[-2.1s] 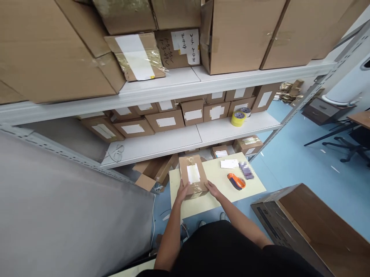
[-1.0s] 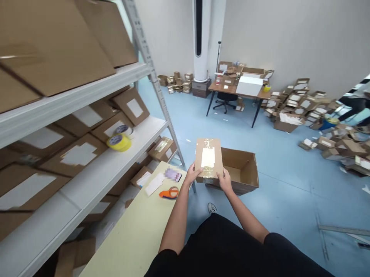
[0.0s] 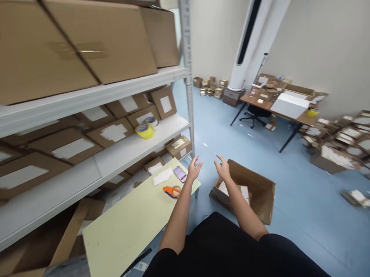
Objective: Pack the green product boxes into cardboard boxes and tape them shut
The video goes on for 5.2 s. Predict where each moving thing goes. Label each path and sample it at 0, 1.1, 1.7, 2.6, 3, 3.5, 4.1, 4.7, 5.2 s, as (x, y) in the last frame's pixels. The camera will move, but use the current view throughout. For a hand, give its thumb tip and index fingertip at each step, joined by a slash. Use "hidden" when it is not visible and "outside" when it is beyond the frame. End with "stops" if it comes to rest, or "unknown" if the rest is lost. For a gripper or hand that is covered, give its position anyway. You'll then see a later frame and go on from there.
orange and blue tape dispenser: (172, 192) (170, 193) (172, 192) (117, 222) (115, 217) (129, 191) (136, 163) (132, 151) (137, 150)
left hand: (202, 162)/(199, 155) (138, 214)/(137, 210) (151, 216)/(151, 213) (64, 252)/(76, 250) (70, 240)/(75, 240) (64, 211)/(74, 211) (85, 197)/(55, 193) (91, 209)/(86, 203) outside
right hand: (215, 161)/(215, 156) (167, 192)/(167, 191) (169, 198)/(170, 194) (111, 236)/(110, 230) (104, 236)/(109, 219) (117, 205)/(123, 198) (136, 167)/(134, 161) (126, 159)/(121, 153) (107, 230)/(106, 225)

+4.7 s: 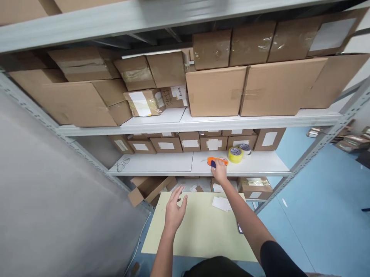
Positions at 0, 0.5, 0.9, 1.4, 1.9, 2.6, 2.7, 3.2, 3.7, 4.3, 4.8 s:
green product box: hidden outside outside outside outside outside outside outside (120, 264) (178, 211) (181, 213)
left hand: (186, 195)/(184, 186) (152, 230)/(149, 222) outside outside outside outside outside outside outside/(110, 266) (176, 220)/(172, 205) (178, 218)/(178, 208)
right hand: (213, 167)/(212, 161) (178, 211)/(177, 205) outside/(114, 269) outside outside outside outside outside outside/(122, 249) (176, 219)/(181, 201) (179, 217)/(184, 207)

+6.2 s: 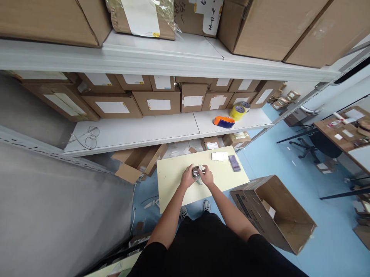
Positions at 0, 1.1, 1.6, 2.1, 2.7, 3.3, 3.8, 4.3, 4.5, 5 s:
green product box: (198, 173) (182, 171) (180, 171) (180, 168) (180, 172) stops
mint green tumbler: (197, 172) (180, 169) (181, 166) (193, 161) (199, 160) (216, 147) (221, 146) (211, 147) (202, 147) (177, 164)
left hand: (196, 178)/(194, 166) (181, 176)/(178, 166) (182, 176)/(178, 167) (184, 176)/(175, 162) (204, 159)/(193, 147) (221, 145)/(197, 129) (227, 143)/(202, 128) (214, 139)/(198, 128) (206, 141)/(195, 132) (179, 161)/(170, 152)
right hand: (199, 171)/(202, 167) (180, 173)/(181, 166) (181, 169)/(183, 161) (195, 157)/(195, 150) (204, 157)/(201, 144) (219, 166)/(218, 138) (224, 162)/(222, 137) (213, 160)/(215, 136) (203, 161)/(207, 138) (184, 164)/(186, 161)

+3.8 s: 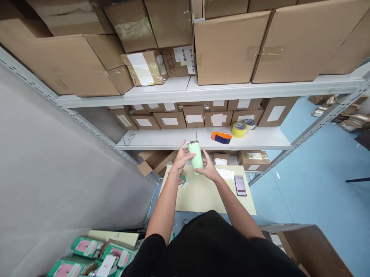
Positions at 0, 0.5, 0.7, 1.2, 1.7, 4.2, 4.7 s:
green product box: (182, 178) (182, 178) (182, 178) (181, 179) (183, 178) (179, 175) (171, 168)
mint green tumbler: (196, 156) (188, 156) (182, 155) (169, 167) (176, 174) hidden hidden
left hand: (196, 153)/(184, 139) (188, 149)/(180, 139) (183, 149)/(178, 142) (170, 165)/(168, 156) (176, 178)/(176, 169) (173, 171)/(173, 169) (172, 165)/(172, 160)
right hand: (194, 170)/(203, 149) (187, 167)/(197, 148) (182, 167)/(191, 149) (180, 170)/(183, 169) (180, 173)/(183, 177) unknown

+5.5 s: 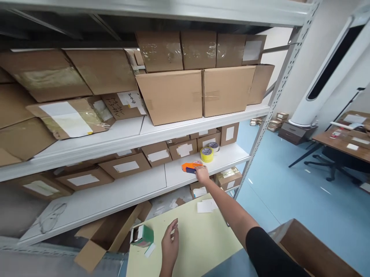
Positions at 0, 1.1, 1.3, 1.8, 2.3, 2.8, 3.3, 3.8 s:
orange and blue tape dispenser: (192, 167) (213, 220) (217, 230) (222, 232) stops
left hand: (177, 226)/(177, 219) (177, 254)/(175, 246) (172, 260)/(171, 253) outside unknown

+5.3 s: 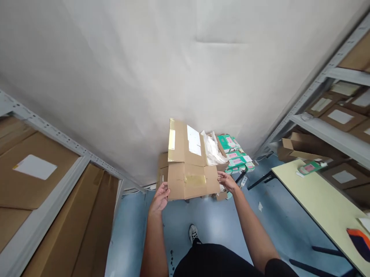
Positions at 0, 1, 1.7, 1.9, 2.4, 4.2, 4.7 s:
flattened cardboard box with white labels: (190, 163) (307, 175) (328, 177) (335, 176) (351, 187) stops
left hand: (171, 190)/(170, 186) (274, 178)/(267, 173) (303, 160)/(296, 160) (319, 161)/(312, 160) (365, 197)/(356, 193) unknown
right hand: (218, 179)/(215, 174) (360, 227)/(358, 222) (355, 221)/(356, 219) (355, 220)/(355, 218) (341, 206)/(352, 201) outside outside

